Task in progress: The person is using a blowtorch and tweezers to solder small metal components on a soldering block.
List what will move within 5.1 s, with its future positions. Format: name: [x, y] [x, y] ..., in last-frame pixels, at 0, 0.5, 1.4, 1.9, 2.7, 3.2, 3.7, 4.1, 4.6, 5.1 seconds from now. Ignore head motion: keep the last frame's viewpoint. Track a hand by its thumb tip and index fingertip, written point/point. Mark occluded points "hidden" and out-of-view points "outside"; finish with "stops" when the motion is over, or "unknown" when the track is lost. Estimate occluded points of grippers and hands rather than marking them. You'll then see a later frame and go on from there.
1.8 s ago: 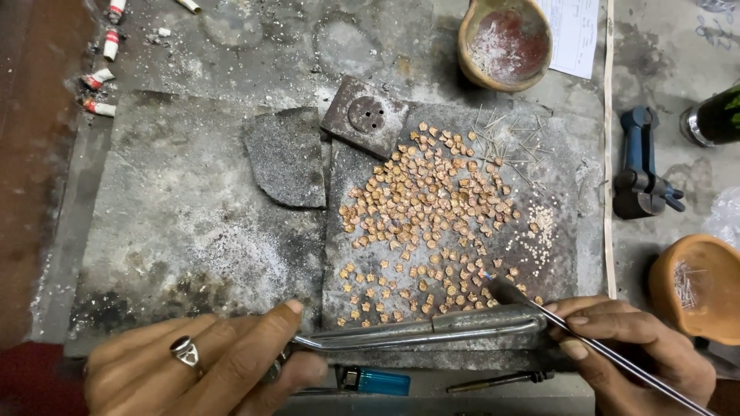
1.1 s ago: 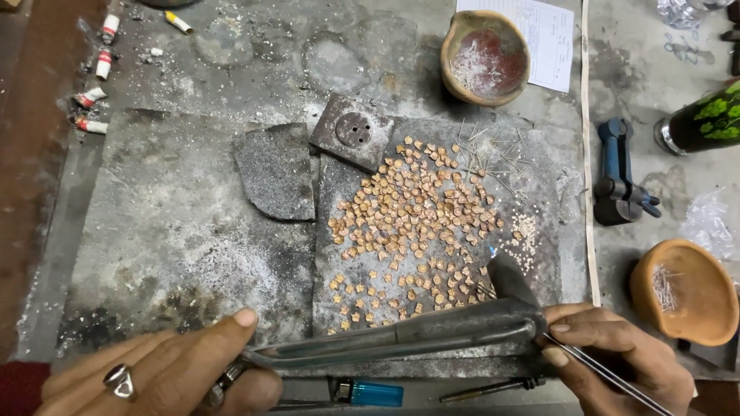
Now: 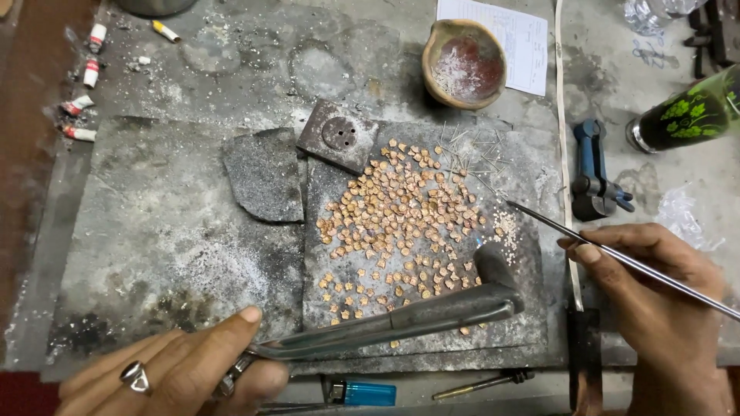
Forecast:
metal blowtorch: [386, 327] [417, 339] [438, 322] [438, 319] [441, 321] [394, 339] [397, 343] [401, 346] stops
long steel tweezers: [624, 259] [627, 347] [596, 334] [594, 334] [594, 331] [573, 357] [561, 363] stops
left hand: [282, 366]/[250, 310] [331, 363]/[310, 316] [361, 340]/[338, 309] [365, 343]/[339, 307] [365, 348]/[339, 310] [289, 358]/[268, 318] [310, 360]/[284, 321] [309, 365]/[287, 326] [314, 366]/[289, 324] [319, 364]/[293, 327]
right hand: [578, 256]/[585, 237] [593, 333]/[598, 322] [561, 323]/[573, 310] [560, 321]/[574, 310] [561, 319]/[571, 307] [555, 358]/[561, 342] [542, 362]/[550, 349] [537, 360]/[545, 349] stops

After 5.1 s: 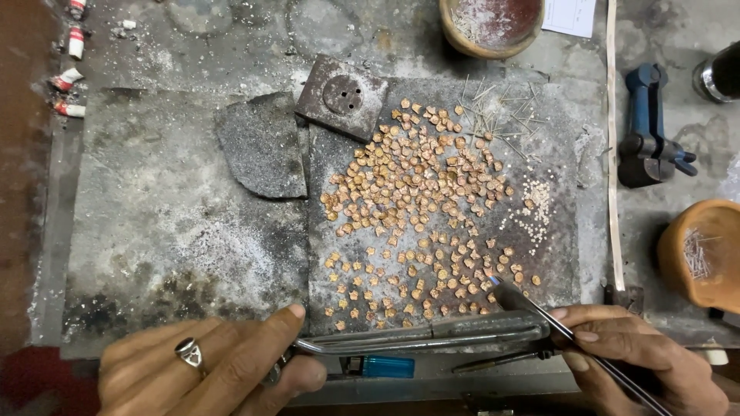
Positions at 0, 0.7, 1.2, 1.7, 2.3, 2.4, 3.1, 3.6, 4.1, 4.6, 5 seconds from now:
metal blowtorch: [419, 336] [417, 335] [372, 310] [371, 303] [389, 309] [388, 309] [409, 321] [404, 320] [412, 315] [414, 307] [413, 305]
long steel tweezers: [594, 352] [593, 352] [591, 354] [633, 338] [661, 205] [661, 205] [681, 304] [681, 245] [686, 228] [665, 315] [656, 283]
left hand: [324, 353]/[296, 314] [324, 353]/[295, 315] [237, 340]/[213, 294] [238, 343]/[219, 288] [257, 340]/[239, 290] [258, 340]/[239, 291] [293, 352]/[272, 300] [286, 347]/[266, 294] [293, 345]/[273, 297] [313, 349]/[290, 295] [313, 341]/[288, 292]
right hand: [566, 348]/[577, 337] [566, 349]/[577, 336] [570, 349]/[577, 340] [611, 346]/[628, 319] [638, 209]/[650, 186] [637, 207]/[648, 186] [677, 311]/[679, 295] [644, 238]/[657, 219] [633, 219]/[644, 202] [614, 295]/[625, 283] [610, 268]/[616, 263]

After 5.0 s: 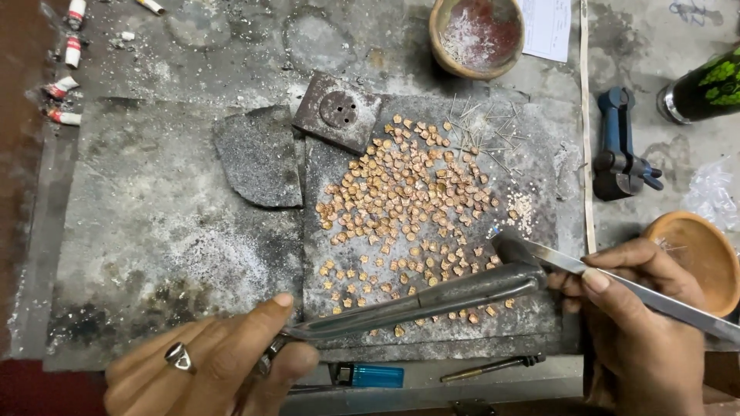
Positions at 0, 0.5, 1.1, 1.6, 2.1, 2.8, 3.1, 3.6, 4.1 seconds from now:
metal blowtorch: [407, 310] [408, 304] [429, 299] [430, 304] [428, 301] [430, 301] [430, 302] [419, 298] [384, 327]
long steel tweezers: [630, 289] [634, 290] [614, 308] [613, 311] [604, 307] [605, 307] [603, 305] [603, 305] [598, 350]
left hand: [311, 345]/[286, 298] [311, 343]/[288, 298] [344, 331]/[319, 296] [345, 335]/[321, 300] [346, 334]/[320, 298] [346, 333]/[319, 300] [347, 331]/[319, 300] [333, 329]/[308, 294] [280, 349]/[251, 312]
right hand: [588, 275]/[594, 270] [611, 281]/[614, 272] [574, 291]/[587, 280] [572, 297]/[591, 287] [571, 297]/[588, 290] [571, 296]/[590, 289] [572, 295]/[591, 291] [575, 296]/[590, 291] [569, 347]/[576, 327]

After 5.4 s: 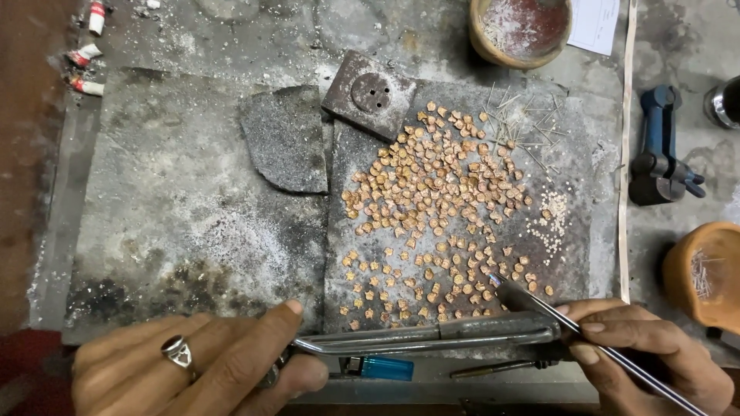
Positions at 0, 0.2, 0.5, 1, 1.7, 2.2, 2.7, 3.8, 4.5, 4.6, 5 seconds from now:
metal blowtorch: [423, 336] [424, 335] [424, 336] [424, 336] [372, 308] [401, 309] [438, 310] [467, 301] stops
long steel tweezers: [608, 351] [608, 352] [608, 351] [608, 353] [611, 361] [683, 267] [706, 288] [653, 319] stops
left hand: [326, 352]/[295, 312] [329, 349]/[298, 312] [331, 346]/[300, 313] [333, 350]/[298, 313] [226, 387]/[223, 275] [271, 348]/[250, 283] [330, 346]/[305, 289] [380, 331]/[354, 294] [376, 329]/[354, 290] stops
right hand: [575, 340]/[588, 331] [574, 342]/[589, 329] [576, 341]/[588, 334] [574, 344]/[589, 332] [569, 354]/[586, 332] [633, 244]/[657, 239] [676, 287]/[684, 271] [603, 303]/[626, 293] [611, 305]/[629, 295] stops

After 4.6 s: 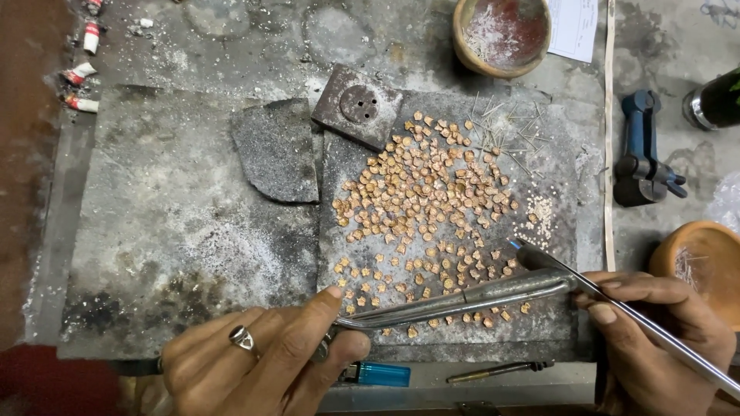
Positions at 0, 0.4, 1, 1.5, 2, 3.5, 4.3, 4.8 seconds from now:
metal blowtorch: [449, 305] [449, 304] [449, 305] [403, 304] [412, 320] [416, 319] [386, 305] [374, 301]
long steel tweezers: [632, 315] [633, 315] [631, 314] [634, 330] [599, 332] [594, 336] [600, 341] [611, 348]
left hand: [364, 333]/[342, 296] [361, 335]/[340, 295] [362, 336]/[340, 297] [297, 330]/[267, 288] [323, 343]/[289, 300] [328, 339]/[294, 300] [264, 336]/[241, 284] [251, 359]/[240, 272]
right hand: [596, 306]/[613, 295] [597, 306]/[616, 296] [596, 305]/[615, 295] [603, 325]/[621, 316] [562, 332]/[576, 316] [557, 332]/[573, 318] [557, 331]/[573, 321] [561, 347]/[582, 316]

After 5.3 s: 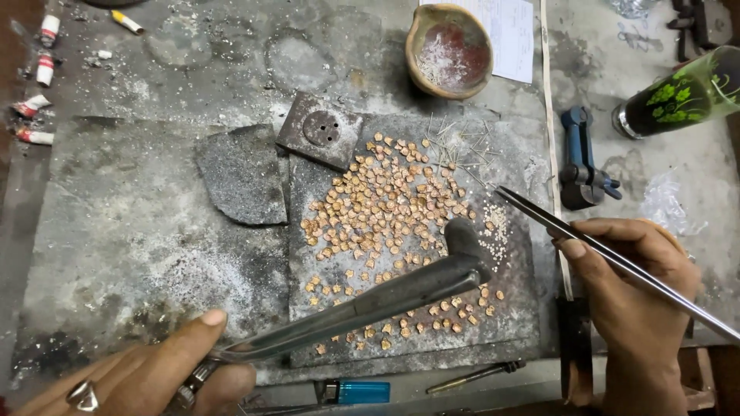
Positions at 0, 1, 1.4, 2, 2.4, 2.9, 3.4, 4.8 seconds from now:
metal blowtorch: [353, 313] [364, 312] [400, 324] [441, 333] [444, 331] [445, 332] [447, 332] [418, 332]
long steel tweezers: [617, 260] [623, 229] [644, 330] [616, 347] [611, 343] [608, 342] [609, 342] [605, 352]
left hand: [231, 366]/[216, 302] [249, 370]/[226, 309] [299, 362]/[280, 311] [355, 360]/[329, 320] [363, 354]/[338, 322] [367, 356]/[341, 323] [369, 360]/[343, 321] [322, 366]/[293, 317]
right hand: [566, 238]/[582, 225] [581, 228]/[584, 209] [601, 311]/[611, 306] [579, 332]/[592, 322] [575, 329]/[584, 320] [572, 329]/[585, 319] [571, 328]/[584, 316] [581, 349]/[595, 337]

